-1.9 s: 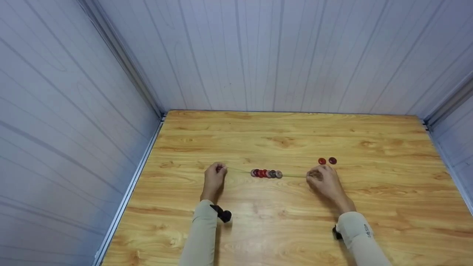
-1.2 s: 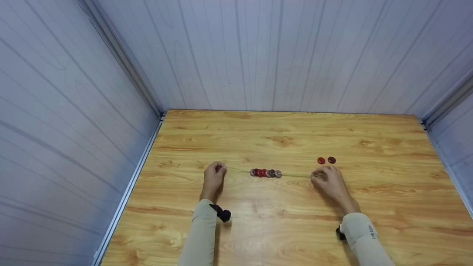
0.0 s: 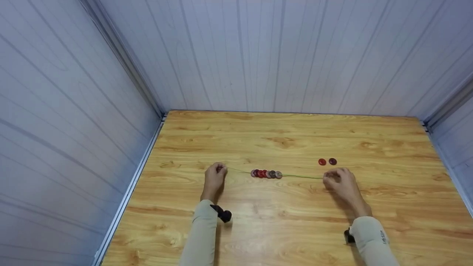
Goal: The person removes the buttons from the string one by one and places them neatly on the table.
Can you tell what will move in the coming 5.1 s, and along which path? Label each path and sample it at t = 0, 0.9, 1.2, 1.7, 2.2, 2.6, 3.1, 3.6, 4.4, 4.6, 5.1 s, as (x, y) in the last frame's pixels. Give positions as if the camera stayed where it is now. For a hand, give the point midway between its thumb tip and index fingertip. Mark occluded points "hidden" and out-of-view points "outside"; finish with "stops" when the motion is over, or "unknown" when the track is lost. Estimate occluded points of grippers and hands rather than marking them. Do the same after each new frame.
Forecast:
pink button: (327, 176) (337, 173) stops
right hand: (324, 174) (335, 170) (336, 169) (336, 168) (334, 168) (335, 167) (338, 166) (342, 164) (324, 163) (317, 164) (305, 166)

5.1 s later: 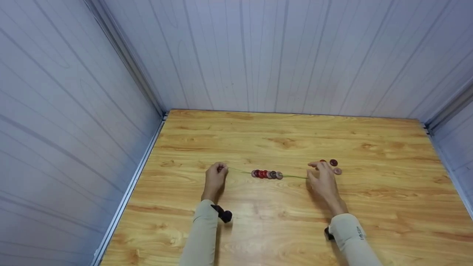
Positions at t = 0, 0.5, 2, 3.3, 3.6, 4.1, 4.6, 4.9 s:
pink button: (279, 175) (279, 175) (279, 175) (280, 175) (282, 175) (287, 175) (292, 175) (296, 175)
right hand: (306, 167) (296, 168) (277, 173) (276, 173) (277, 174) (282, 174) (288, 174) (291, 174)

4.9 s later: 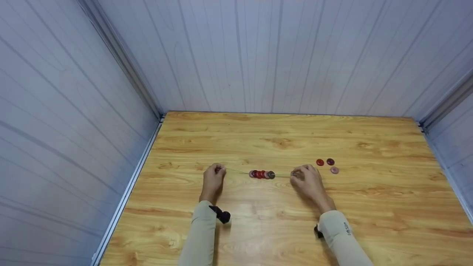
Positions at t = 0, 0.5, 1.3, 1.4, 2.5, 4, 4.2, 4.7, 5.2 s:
pink button: (293, 175) (298, 175) (306, 175) (306, 175) (315, 175) (326, 173) stops
right hand: (289, 173) (294, 174) (302, 174) (303, 174) (312, 173) (324, 172) (324, 170) stops

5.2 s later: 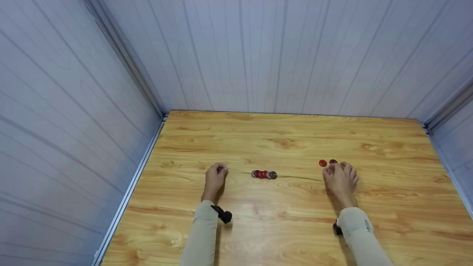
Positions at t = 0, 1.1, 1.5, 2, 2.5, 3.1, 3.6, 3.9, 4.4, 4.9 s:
right hand: (325, 168) (324, 170) (315, 171) (303, 170) (291, 171) (280, 174) (275, 172) (273, 173) stops

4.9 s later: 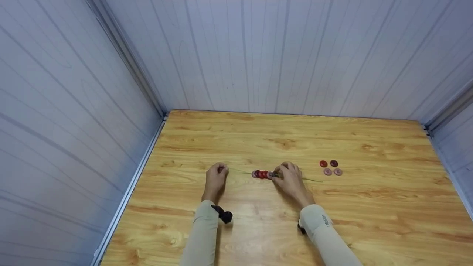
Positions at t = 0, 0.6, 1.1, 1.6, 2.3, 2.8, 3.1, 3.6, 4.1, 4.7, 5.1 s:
dark brown button: (276, 175) (282, 175) (286, 176) (292, 176) (301, 177) (306, 178) (310, 178) (315, 178) (319, 178) (324, 178) (326, 179)
right hand: (271, 174) (278, 174) (283, 175) (289, 176) (297, 177) (303, 178) (306, 178) (311, 178) (316, 178) (321, 177) (324, 178)

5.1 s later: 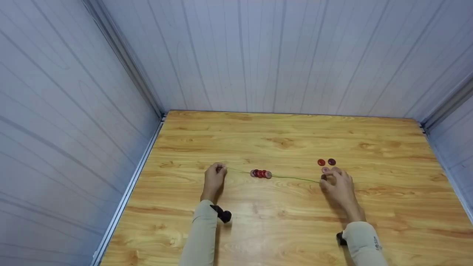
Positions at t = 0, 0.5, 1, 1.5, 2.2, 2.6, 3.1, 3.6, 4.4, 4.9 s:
dark brown button: (324, 177) (329, 176) (337, 177) (342, 179) stops
right hand: (321, 176) (328, 175) (334, 176) (339, 177) (339, 177) (338, 177) (339, 176) (339, 176) (337, 172) (329, 170)

